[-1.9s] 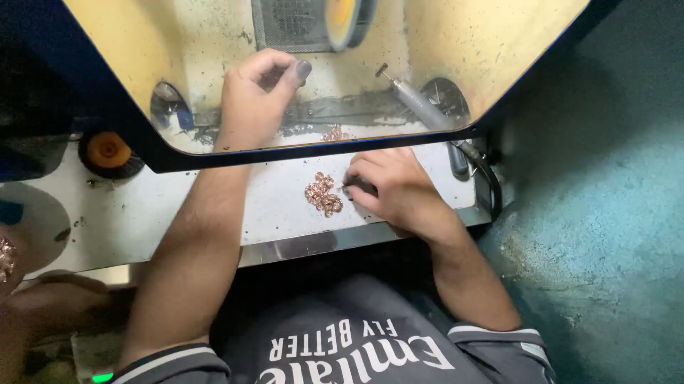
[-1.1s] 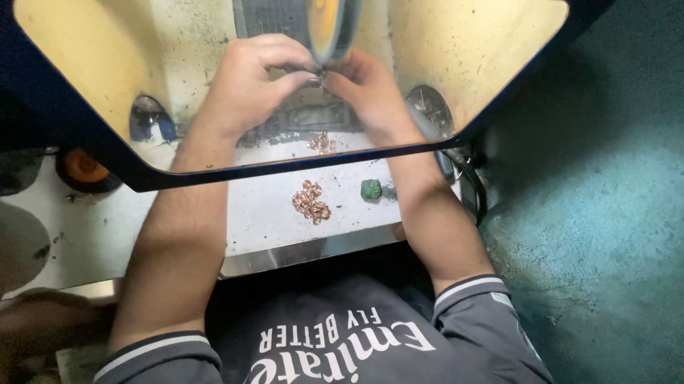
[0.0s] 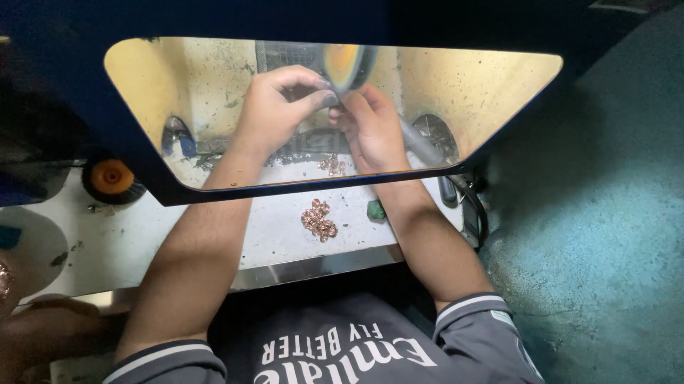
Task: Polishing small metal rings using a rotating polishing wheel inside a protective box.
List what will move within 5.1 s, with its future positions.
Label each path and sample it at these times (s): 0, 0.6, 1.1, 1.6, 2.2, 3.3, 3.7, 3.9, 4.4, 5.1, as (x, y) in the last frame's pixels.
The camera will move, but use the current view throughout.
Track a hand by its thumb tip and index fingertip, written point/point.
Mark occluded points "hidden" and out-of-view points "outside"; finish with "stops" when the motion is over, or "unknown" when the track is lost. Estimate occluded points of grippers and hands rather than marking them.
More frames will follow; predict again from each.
small copper-colored metal ring: (335, 93) (339, 97) (341, 100) (332, 101) (330, 104) (335, 96) (338, 116) (337, 103) (331, 92) (336, 92)
left hand: (335, 97)/(332, 88) (331, 96)/(335, 91) (336, 106)/(336, 99) (324, 98)/(328, 95) (328, 107)/(332, 99) (327, 93)/(331, 86) (326, 116)/(336, 107) (324, 102)/(329, 93) (323, 94)/(324, 83) (328, 90)/(328, 82)
right hand: (340, 94)/(344, 102) (342, 91)/(344, 97) (339, 105)/(343, 106) (329, 104)/(339, 104) (332, 115)/(329, 106) (340, 96)/(341, 98) (332, 125)/(332, 126) (342, 112)/(338, 112) (339, 100)/(334, 102) (337, 90)/(333, 94)

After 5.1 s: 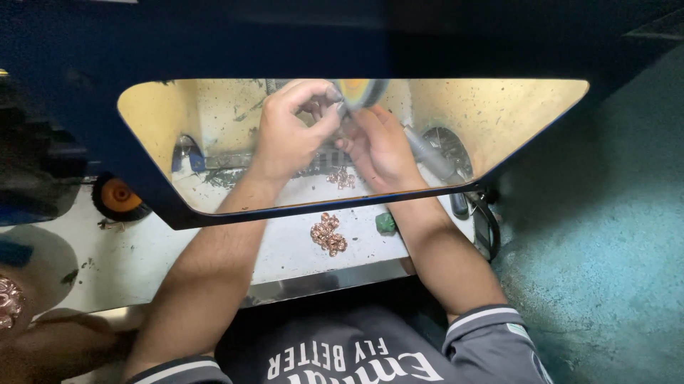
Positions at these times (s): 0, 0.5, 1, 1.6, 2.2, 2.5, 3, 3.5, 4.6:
left hand: (337, 105)/(337, 97) (339, 118)/(338, 113) (332, 102)/(336, 97) (337, 111)/(335, 113) (334, 111)/(337, 106) (340, 108)/(342, 104) (346, 100)/(349, 101) (356, 108)/(357, 106) (353, 111)/(351, 107)
right hand: (347, 104)/(343, 108) (355, 118)/(357, 112) (344, 103)/(339, 99) (349, 113)/(341, 105) (342, 112)/(344, 108) (345, 121)/(344, 113) (349, 110)/(360, 110) (356, 114)/(363, 113) (344, 115)/(348, 117)

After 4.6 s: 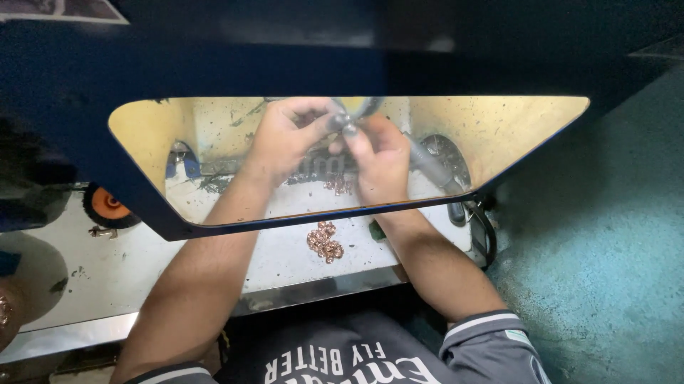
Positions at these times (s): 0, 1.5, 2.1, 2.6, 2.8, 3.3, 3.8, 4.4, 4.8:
small copper-colored metal ring: (345, 122) (349, 121) (358, 151) (347, 145) (346, 144) (349, 135) (343, 128) stops
left hand: (350, 122)/(349, 118) (355, 120)/(354, 116) (351, 147)/(354, 136) (347, 153)/(349, 132) (344, 150)/(348, 133) (340, 135)/(348, 132) (337, 135)/(334, 130) (336, 135)/(336, 133) (335, 132)/(345, 120)
right hand: (341, 125)/(345, 127) (352, 124)/(355, 124) (356, 159)/(355, 152) (353, 144)/(351, 138) (354, 145)/(351, 137) (355, 135)/(347, 132) (347, 131)/(346, 130) (347, 133)/(348, 127) (337, 147)/(342, 134)

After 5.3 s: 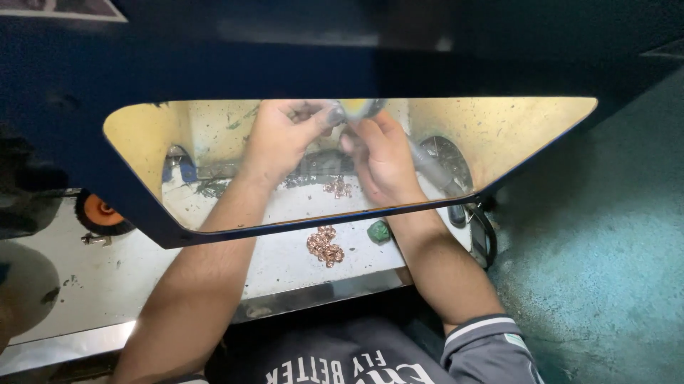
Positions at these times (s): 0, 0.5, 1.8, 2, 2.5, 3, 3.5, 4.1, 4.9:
small copper-colored metal ring: (344, 118) (345, 121) (344, 121) (343, 120) (352, 168) hidden hidden hidden hidden
small copper-colored metal ring: hidden hidden hidden hidden hidden (340, 232) (337, 185) (334, 131) (331, 119)
left hand: (343, 112)/(340, 108) (352, 119)/(345, 112) (341, 122)/(339, 110) (342, 119)/(340, 110) (321, 116)/(323, 107) (317, 112)/(315, 107) (331, 126)/(329, 124) (326, 132)/(331, 118) (329, 118)/(328, 110)
right hand: (347, 117)/(343, 111) (350, 123)/(353, 126) (348, 119)/(339, 115) (348, 121)/(341, 117) (357, 170)/(350, 162) (348, 235)/(339, 224) (368, 203)/(361, 190) (337, 134)/(343, 104) (321, 134)/(326, 118)

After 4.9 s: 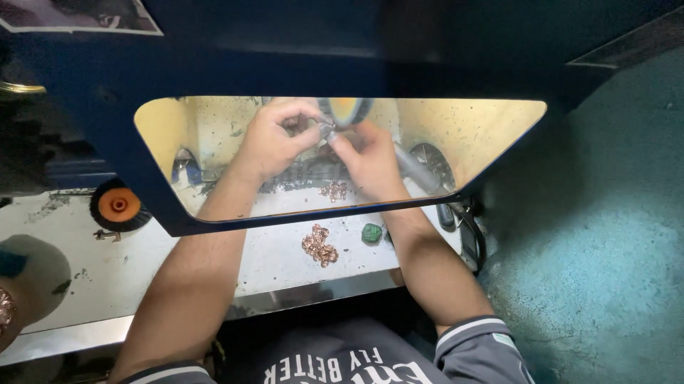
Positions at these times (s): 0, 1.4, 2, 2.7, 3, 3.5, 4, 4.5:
right hand: (319, 142)/(324, 128) (343, 124)/(344, 121) (341, 130)/(342, 130) (326, 134)/(336, 135) (324, 142)/(336, 135) (323, 144)/(328, 130) (343, 131)/(337, 119) (336, 129)/(336, 127)

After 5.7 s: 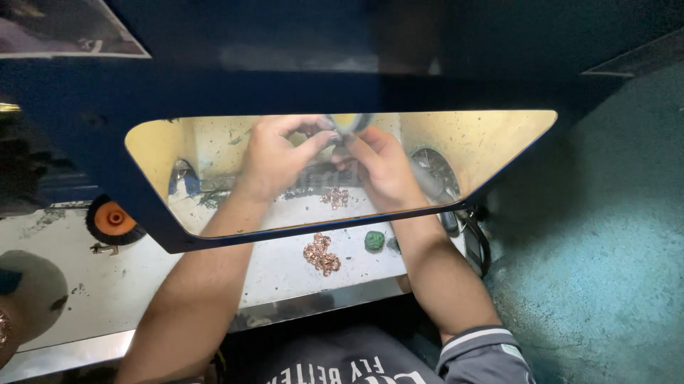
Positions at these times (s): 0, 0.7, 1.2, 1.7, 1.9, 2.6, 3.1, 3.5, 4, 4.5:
left hand: (334, 134)/(332, 125) (342, 138)/(335, 130) (337, 132)/(331, 123) (334, 137)/(336, 131) (334, 131)/(333, 126) (325, 141)/(331, 131) (332, 131)/(334, 125) (344, 133)/(345, 122) (349, 128)/(348, 119) (341, 130)/(339, 120)
right hand: (345, 138)/(337, 138) (347, 135)/(337, 133) (340, 127)/(333, 123) (342, 135)/(337, 132) (344, 135)/(334, 129) (341, 145)/(345, 134) (341, 129)/(338, 129) (343, 140)/(350, 137) (347, 132)/(352, 138) (341, 138)/(346, 143)

